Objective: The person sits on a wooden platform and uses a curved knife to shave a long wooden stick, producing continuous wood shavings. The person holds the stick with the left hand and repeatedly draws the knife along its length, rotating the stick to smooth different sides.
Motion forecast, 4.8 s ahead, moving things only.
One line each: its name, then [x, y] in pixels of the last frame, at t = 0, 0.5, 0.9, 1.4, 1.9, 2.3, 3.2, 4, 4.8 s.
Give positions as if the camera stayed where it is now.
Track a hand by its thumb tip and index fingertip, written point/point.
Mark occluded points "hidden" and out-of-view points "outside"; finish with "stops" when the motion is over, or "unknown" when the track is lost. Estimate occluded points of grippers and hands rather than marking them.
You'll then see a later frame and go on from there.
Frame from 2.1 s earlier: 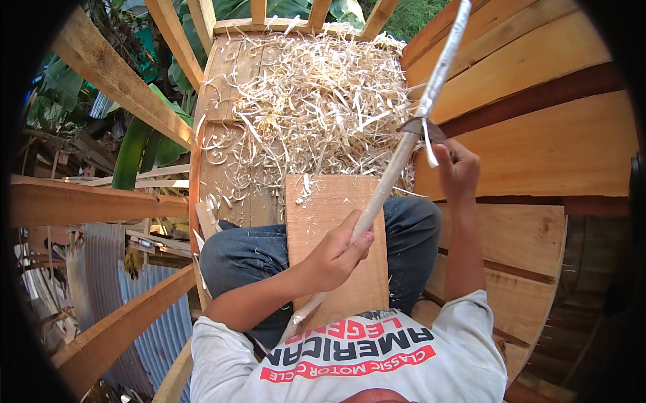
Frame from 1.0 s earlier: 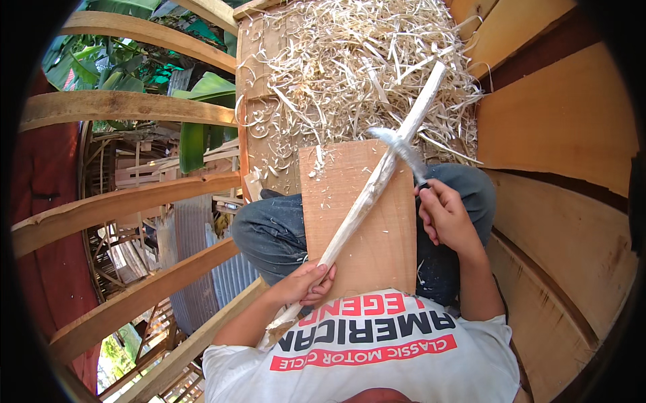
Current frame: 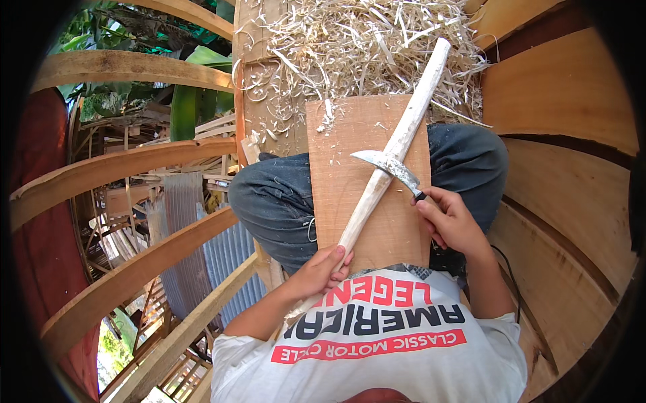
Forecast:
long pale wooden stick: [380, 181] [381, 183] [383, 178] [383, 176] [397, 195] [371, 176] [363, 180] stops
curved knife with wooden handle: [402, 173] [411, 191] [407, 193] [402, 203] [442, 114] [388, 204] [395, 160] [389, 172] [389, 171]
left hand: [343, 247]/[346, 267] [343, 249]/[348, 269] [343, 256]/[340, 261] [352, 256]/[342, 253] [354, 270]/[348, 267] [343, 253]/[345, 261] [340, 247]/[346, 251] [337, 245]/[340, 257] [336, 245]/[339, 257]
right hand: [416, 211]/[410, 214] [432, 216]/[428, 216] [425, 218]/[429, 207] [411, 215]/[439, 221] [451, 138]/[474, 164] [396, 217]/[424, 221] [397, 170]/[435, 173] [407, 206]/[407, 208] [406, 203]/[408, 196]

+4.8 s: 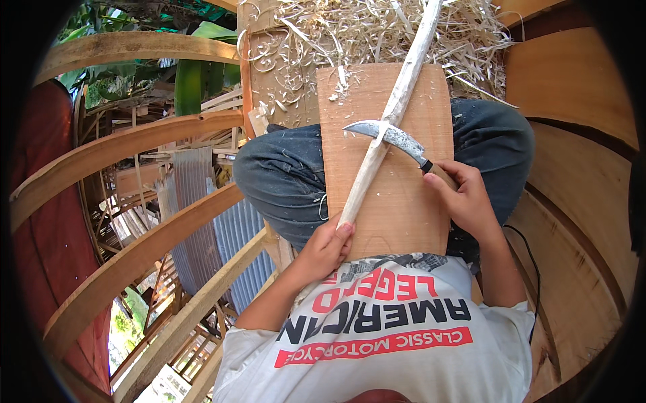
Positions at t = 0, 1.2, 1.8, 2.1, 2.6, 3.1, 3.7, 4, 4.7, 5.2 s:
curved knife with wooden handle: [407, 144] [414, 139] [432, 115] [413, 136] [412, 135] [398, 145] [406, 133] [398, 146] [409, 131] [407, 128]
left hand: [348, 223]/[350, 236] [345, 218]/[347, 236] [343, 219]/[345, 237] [342, 218]/[347, 234] [343, 219]/[346, 235] [343, 217]/[346, 235] [343, 219]/[347, 235] [344, 217]/[348, 234] [342, 212]/[346, 232] [341, 212]/[344, 233]
right hand: [425, 180]/[427, 172] [426, 186]/[425, 189] [441, 169]/[440, 175] [427, 180]/[427, 179] [431, 174]/[432, 172] [424, 178]/[427, 180] [422, 174]/[425, 174] [419, 185]/[424, 183] [428, 164]/[437, 160] [424, 162]/[437, 154]

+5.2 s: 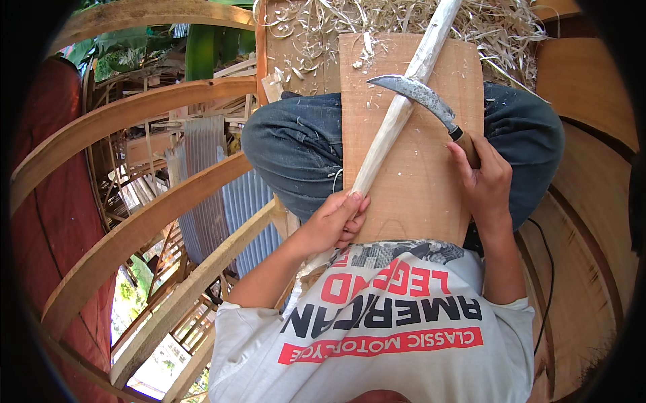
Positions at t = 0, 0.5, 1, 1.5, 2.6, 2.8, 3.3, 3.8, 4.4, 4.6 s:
long pale wooden stick: [394, 123] [393, 126] [396, 121] [389, 123] [406, 131] [409, 131] [405, 132] [402, 132] stops
curved knife with wooden handle: [436, 106] [459, 80] [437, 105] [439, 97] [420, 148] [420, 161] [435, 123] stops
left hand: [358, 190]/[359, 213] [357, 191]/[356, 219] [360, 194]/[360, 220] [359, 191]/[360, 219] [363, 208]/[360, 230] [363, 208]/[360, 230] [359, 206]/[357, 231] stops
right hand: [452, 146]/[466, 139] [471, 127]/[483, 121] [457, 138]/[473, 142] [455, 126]/[474, 128] [446, 176]/[452, 192] [453, 167]/[453, 183] [453, 161]/[450, 174] [448, 158]/[448, 161] [444, 160]/[450, 154] [443, 156]/[451, 156]

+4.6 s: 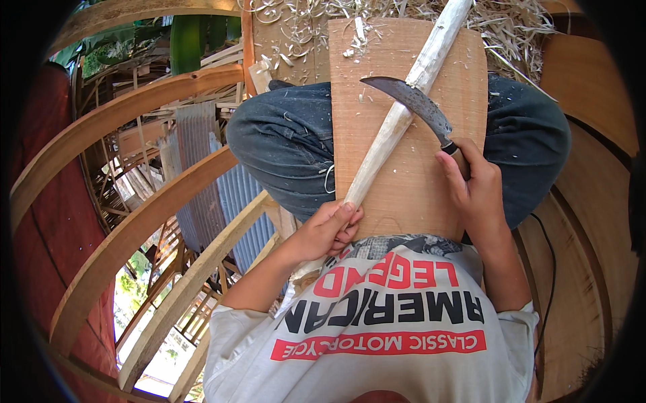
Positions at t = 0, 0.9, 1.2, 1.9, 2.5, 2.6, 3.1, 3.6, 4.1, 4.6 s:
long pale wooden stick: [397, 123] [385, 123] [385, 120] [392, 121] [424, 133] [407, 130] [400, 129] stops
curved knife with wooden handle: [431, 115] [424, 102] [423, 101] [429, 96] [475, 63] [472, 67] [433, 135] [474, 95] [460, 110] [451, 115]
left hand: [351, 201]/[349, 227] [351, 200]/[349, 225] [352, 199]/[350, 224] [354, 201]/[355, 225] [360, 216]/[357, 235] [358, 214]/[356, 234] [351, 208]/[351, 232] stops
right hand: [442, 154]/[450, 153] [437, 138]/[450, 132] [442, 135]/[452, 144] [447, 128]/[459, 137] [483, 106]/[493, 116] [483, 110]/[491, 119] [452, 173]/[456, 178] [479, 149]/[478, 157] [476, 146]/[479, 162] [471, 148]/[474, 165]

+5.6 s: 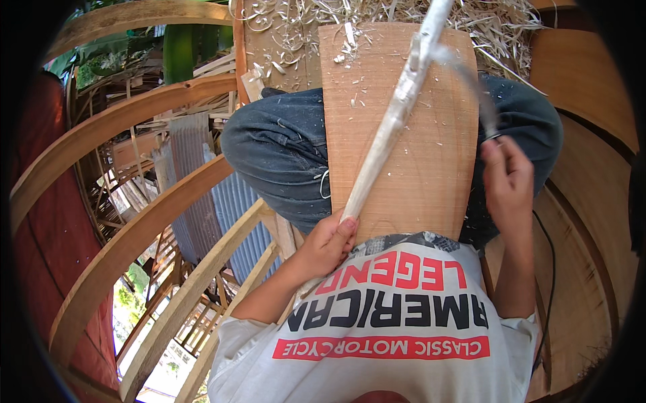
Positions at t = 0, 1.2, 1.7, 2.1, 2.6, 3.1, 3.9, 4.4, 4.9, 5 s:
long pale wooden stick: [389, 131] [395, 120] [387, 105] [394, 97] [399, 77] [406, 81] [377, 77] [406, 84] [447, 102] [445, 98]
curved knife with wooden handle: [480, 99] [444, 26] [519, 23] [495, 10] [422, 110] [436, 98] [438, 124] [432, 120] [559, 13] [579, 39]
left hand: [354, 217]/[353, 237] [347, 210]/[348, 230] [342, 205]/[343, 228] [345, 204]/[346, 222] [354, 192]/[351, 194] [368, 194]/[356, 194] [352, 179]/[353, 189] [365, 201]/[362, 201] [377, 220]/[372, 221] [376, 219]/[371, 220]
right hand: [500, 132]/[500, 151] [423, 63]/[429, 72] [482, 34]/[483, 49] [493, 41]/[490, 59] [424, 130]/[454, 133] [429, 114]/[476, 123] [434, 140]/[473, 149] [418, 141]/[478, 140] [557, 33]/[556, 70] [570, 45]/[562, 75]

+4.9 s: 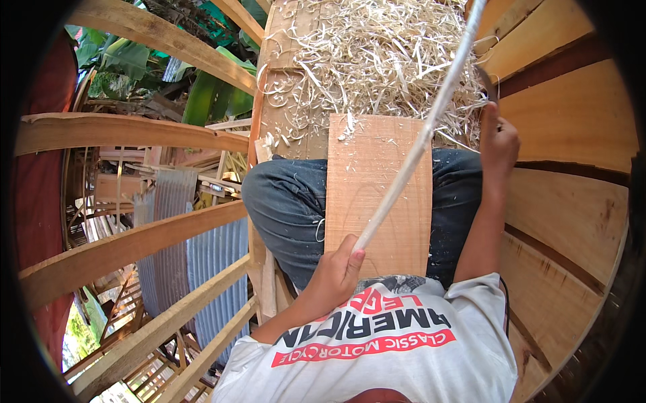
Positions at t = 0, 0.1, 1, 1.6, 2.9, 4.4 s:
long pale wooden stick: [410, 165] [408, 164] [387, 162] [376, 151] [389, 154] [385, 157]
curved knife with wooden handle: [489, 89] [502, 102] [418, 138] [405, 150] [427, 144] [412, 154]
left hand: [362, 249]/[357, 254] [361, 249]/[356, 254] [356, 234]/[359, 248] [343, 224]/[351, 244] [345, 223]/[352, 246] [341, 227]/[348, 248]
right hand: [484, 104]/[488, 132] [491, 110]/[492, 134] [407, 150]/[446, 152] [401, 185]/[406, 171] [439, 179]/[431, 184] [423, 184]/[415, 194]

